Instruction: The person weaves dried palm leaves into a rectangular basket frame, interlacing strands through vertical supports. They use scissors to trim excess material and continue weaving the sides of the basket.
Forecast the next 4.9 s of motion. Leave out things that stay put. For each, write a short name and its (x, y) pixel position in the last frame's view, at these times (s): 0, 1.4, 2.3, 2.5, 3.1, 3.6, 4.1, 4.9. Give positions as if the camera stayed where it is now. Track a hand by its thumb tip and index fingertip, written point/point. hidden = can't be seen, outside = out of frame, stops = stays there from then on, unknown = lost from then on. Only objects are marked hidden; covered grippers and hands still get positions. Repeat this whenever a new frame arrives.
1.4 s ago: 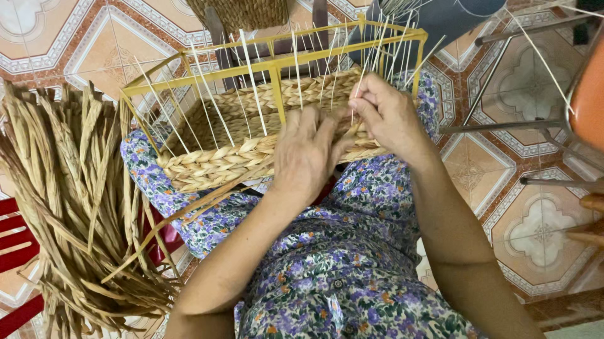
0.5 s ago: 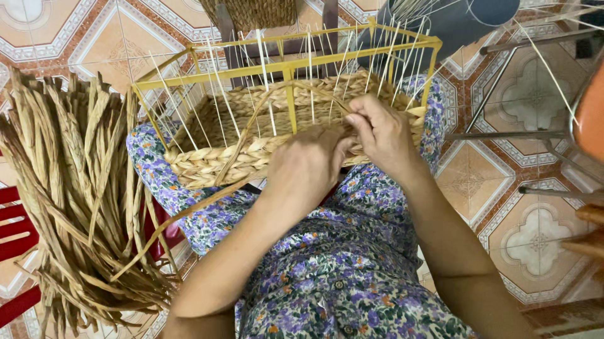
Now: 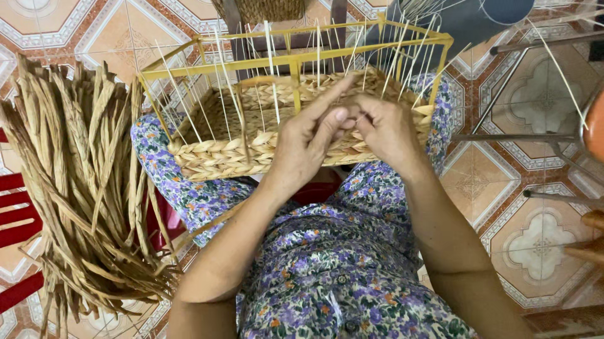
dried palm leaf weaving strand: (241, 118) (229, 112) (250, 144) (271, 163) (237, 203) (254, 52) (290, 122) (304, 142)
left hand: (347, 116)/(349, 88) (330, 116)/(336, 126) (314, 152)/(306, 142) (267, 174)/(248, 159) (309, 157)/(310, 141) (309, 118)/(323, 117) (310, 129)/(317, 120) (311, 151)/(295, 132)
right hand: (355, 113)/(345, 107) (348, 114)/(349, 106) (335, 112)/(335, 110) (336, 112)/(338, 111) (344, 120)/(338, 111) (330, 113)/(327, 112) (325, 110)/(325, 112) (326, 106)/(328, 103)

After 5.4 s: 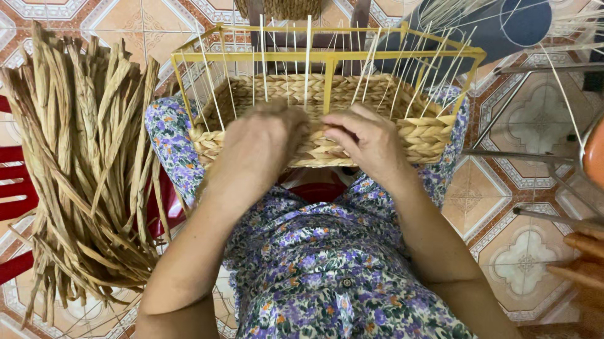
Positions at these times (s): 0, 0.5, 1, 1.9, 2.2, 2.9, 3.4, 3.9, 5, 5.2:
yellow-framed partly woven basket: (325, 100) (328, 95) (322, 108) (325, 112) (324, 113) (332, 100) (339, 94) (333, 97) (330, 115) (331, 112)
dried palm leaf weaving strand: (293, 137) (250, 89) (273, 161) (349, 68) (287, 108) (266, 155) (256, 156) (224, 179) (285, 71) (253, 92)
left hand: (307, 127)/(301, 116) (316, 114)/(318, 79) (331, 106)/(324, 94) (284, 142)/(296, 142) (220, 132)/(233, 141) (210, 158)/(223, 150) (306, 191)/(289, 185) (297, 149)/(288, 142) (311, 95)/(306, 112) (310, 136)/(326, 123)
right hand: (327, 134)/(328, 119) (347, 101)/(354, 92) (332, 126)/(332, 122) (439, 126)/(434, 118) (437, 124)/(434, 117) (447, 116)/(445, 110) (421, 114)/(417, 109) (435, 70)/(437, 71) (326, 120)/(330, 119) (318, 116)/(320, 117)

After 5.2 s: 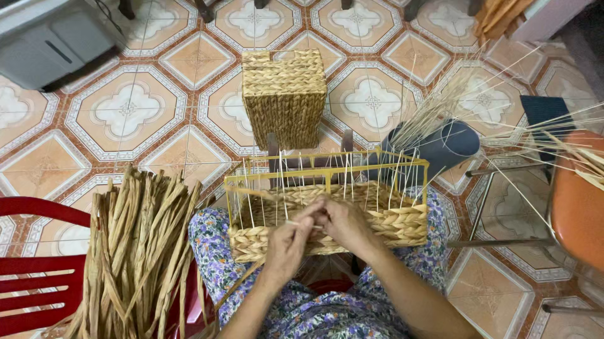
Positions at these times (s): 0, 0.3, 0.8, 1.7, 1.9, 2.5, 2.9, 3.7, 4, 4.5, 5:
long dried palm leaf strand: hidden hidden hidden (108, 279) (106, 276) (49, 272) (183, 223) (241, 235) (218, 256) (201, 280) (191, 312)
dried palm leaf weaving strand: (264, 195) (245, 229) (276, 252) (259, 263) (259, 263) (259, 263) (259, 263) (259, 263) (259, 263) (259, 263) hidden
left hand: (310, 222)/(321, 212) (297, 221)/(294, 211) (224, 250)/(223, 247) (122, 258)/(113, 263) (117, 254)/(111, 259) (5, 256)/(13, 244) (178, 241)/(190, 231) (74, 279)/(74, 270) (48, 281)/(14, 258) (308, 263)/(307, 229) (309, 222)/(304, 213)
right hand: (316, 208)/(318, 209) (316, 216)/(315, 213) (335, 211)/(330, 202) (356, 209)/(351, 206) (355, 211)/(349, 208) (349, 219)/(343, 216) (341, 216)/(336, 200) (412, 192)/(409, 188) (386, 197)/(385, 195) (315, 251)/(315, 244) (323, 211)/(323, 210)

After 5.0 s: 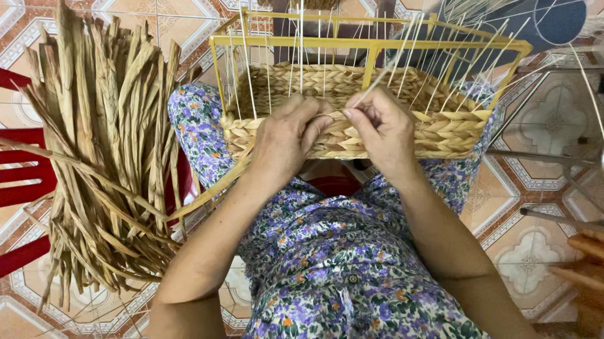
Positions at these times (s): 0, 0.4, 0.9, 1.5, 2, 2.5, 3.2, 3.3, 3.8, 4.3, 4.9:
long dried palm leaf strand: (179, 213) (167, 207) (162, 208) (161, 210) (163, 214) (167, 213) (160, 216) (162, 224) (172, 232) (163, 231) (164, 120)
left hand: (331, 121)/(327, 108) (337, 122)/(335, 102) (331, 123)/(332, 112) (316, 134)/(325, 108) (316, 112)/(316, 117) (310, 101)/(324, 97) (282, 160)/(269, 142) (271, 153)/(262, 146) (298, 152)/(302, 125) (290, 138)/(299, 114) (299, 116)/(278, 109)
right hand: (348, 107)/(350, 107) (354, 133)/(359, 131) (347, 107)/(346, 109) (372, 82)/(363, 92) (331, 107)/(333, 106) (328, 95)/(322, 94) (325, 98)/(330, 95) (326, 98)/(330, 96) (321, 101)/(326, 95) (339, 86)/(338, 90) (308, 100)/(314, 98)

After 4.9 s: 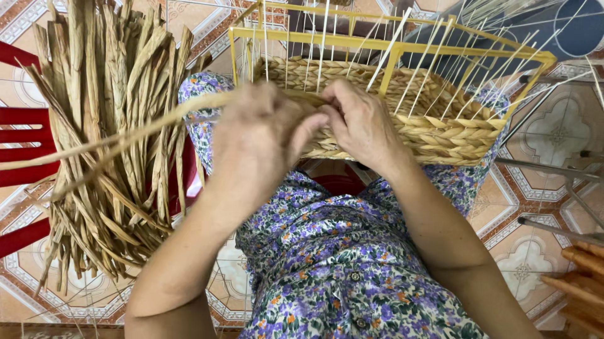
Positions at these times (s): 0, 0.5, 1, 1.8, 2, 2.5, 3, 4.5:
long dried palm leaf strand: (179, 113) (220, 114) (266, 129) (243, 165) (294, 161) (264, 176) (177, 155) (187, 138)
left hand: (317, 119)/(297, 110) (313, 78)/(331, 98) (275, 127)/(260, 123) (238, 87)/(270, 116) (282, 101)/(290, 104) (301, 134)/(312, 123) (269, 134)/(246, 96) (254, 115)/(251, 107)
right hand: (324, 101)/(330, 99) (340, 96)/(336, 93) (324, 97)/(325, 94) (302, 120)/(303, 114) (310, 102)/(314, 105) (306, 102)/(303, 110) (303, 99)/(304, 93) (290, 102)/(292, 96)

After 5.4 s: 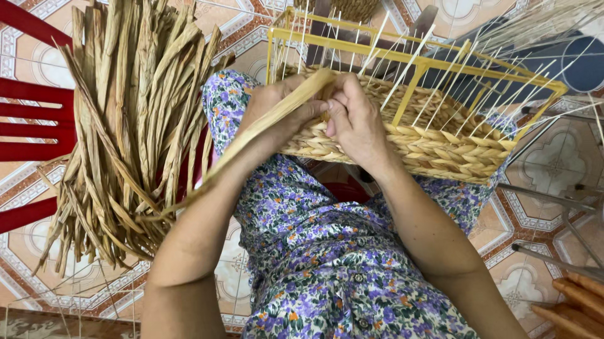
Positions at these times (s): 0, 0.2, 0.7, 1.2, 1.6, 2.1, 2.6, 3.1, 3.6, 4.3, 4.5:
yellow-framed partly woven basket: (402, 100) (402, 100) (401, 99) (407, 100) (417, 106) (414, 105) (412, 102) (406, 103) (401, 101) stops
long dried palm leaf strand: (241, 141) (241, 132) (233, 121) (204, 157) (258, 88) (219, 77) (271, 64) (224, 63) (197, 132) (199, 126) (210, 88)
left hand: (322, 103)/(313, 102) (311, 91)/(318, 64) (246, 128)/(242, 128) (284, 136)/(285, 117) (309, 141)/(306, 122) (237, 89)/(231, 66) (293, 106)/(293, 107) (296, 139)/(297, 113) (276, 141)/(273, 103) (278, 109)/(272, 111) (271, 87)/(274, 82)
right hand: (329, 100)/(328, 91) (327, 98)/(322, 91) (313, 101)/(312, 96) (304, 124)/(304, 108) (309, 109)/(313, 106) (312, 107)/(315, 99) (314, 105)/(313, 97) (303, 107)/(302, 106) (301, 105)/(305, 96) (288, 101)/(290, 97) (296, 100)/(293, 93)

